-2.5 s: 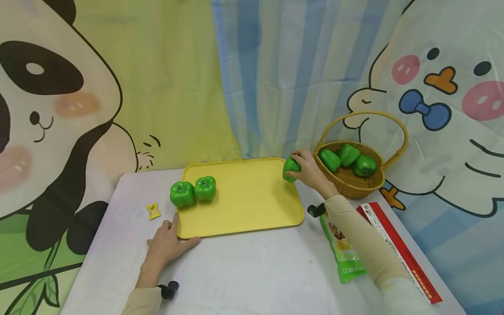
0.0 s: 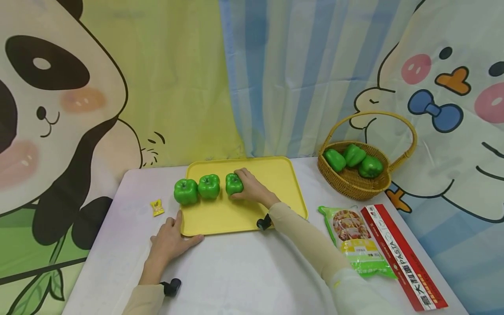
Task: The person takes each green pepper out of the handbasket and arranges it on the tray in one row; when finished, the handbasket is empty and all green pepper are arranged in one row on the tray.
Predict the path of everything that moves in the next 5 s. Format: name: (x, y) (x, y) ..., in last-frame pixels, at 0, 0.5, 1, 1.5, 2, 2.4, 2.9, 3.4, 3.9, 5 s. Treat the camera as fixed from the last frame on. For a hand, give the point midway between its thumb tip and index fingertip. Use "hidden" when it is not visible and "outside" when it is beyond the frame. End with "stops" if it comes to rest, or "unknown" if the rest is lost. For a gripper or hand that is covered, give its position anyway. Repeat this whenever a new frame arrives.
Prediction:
right hand: (229, 185) (225, 185) (223, 184) (223, 185) (226, 184) (248, 180) (281, 167) (316, 156) (335, 152) (338, 154)

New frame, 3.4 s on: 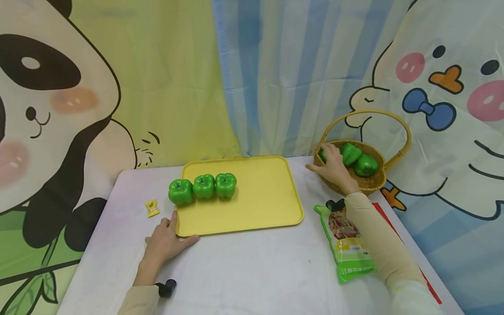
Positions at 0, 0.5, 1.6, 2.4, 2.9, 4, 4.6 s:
green bell pepper: (325, 157) (325, 157) (331, 157) (330, 157) (330, 157) (338, 157) (335, 156)
right hand: (311, 155) (331, 151) (333, 153) (327, 156) (326, 158) (338, 153) (334, 150)

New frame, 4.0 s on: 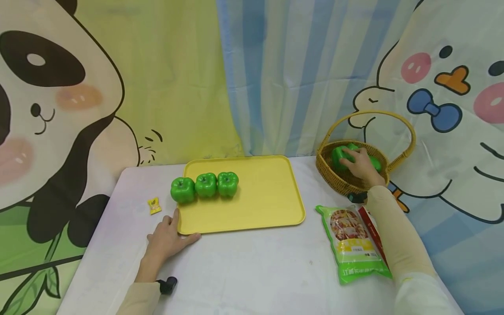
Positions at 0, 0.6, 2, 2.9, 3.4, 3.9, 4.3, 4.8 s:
green bell pepper: (341, 157) (338, 157) (294, 167) (274, 181) (266, 183) (261, 181) (254, 182) (248, 182)
right hand: (341, 153) (337, 151) (290, 164) (268, 179) (257, 182) (252, 182) (246, 182) (239, 184)

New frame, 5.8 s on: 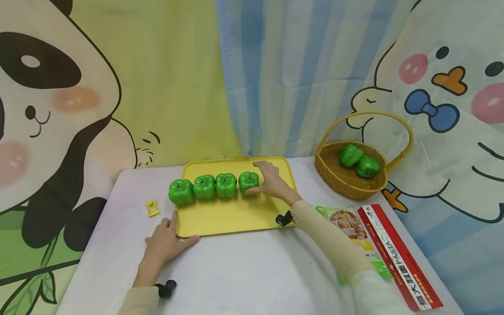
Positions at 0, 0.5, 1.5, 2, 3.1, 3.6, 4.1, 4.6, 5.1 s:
green bell pepper: (350, 155) (350, 155) (350, 154) (349, 154) (347, 158) (346, 160) (346, 157) (335, 153) (315, 157)
right hand: (248, 178) (288, 162) (349, 148) (347, 149) (346, 156) (343, 159) (342, 156) (331, 151) (310, 159)

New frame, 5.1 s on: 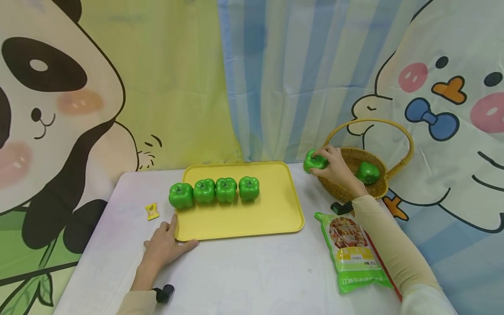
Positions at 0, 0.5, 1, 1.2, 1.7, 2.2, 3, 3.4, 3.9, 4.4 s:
green bell pepper: (315, 163) (293, 174) (279, 186) (277, 189) (272, 187) stops
right hand: (310, 165) (288, 177) (274, 189) (273, 188) (269, 187) (265, 187) (265, 186) (265, 186) (272, 180) (297, 172)

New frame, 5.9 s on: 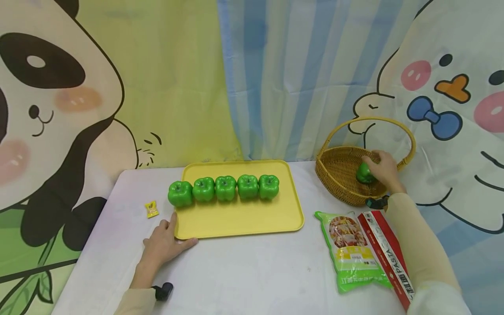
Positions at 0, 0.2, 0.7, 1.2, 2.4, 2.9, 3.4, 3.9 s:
green bell pepper: (367, 172) (367, 172) (367, 173) (367, 173) (365, 174) (360, 174) (347, 164) (334, 159)
right hand: (368, 153) (368, 153) (365, 155) (364, 158) (363, 167) (358, 166) (344, 159) (332, 155)

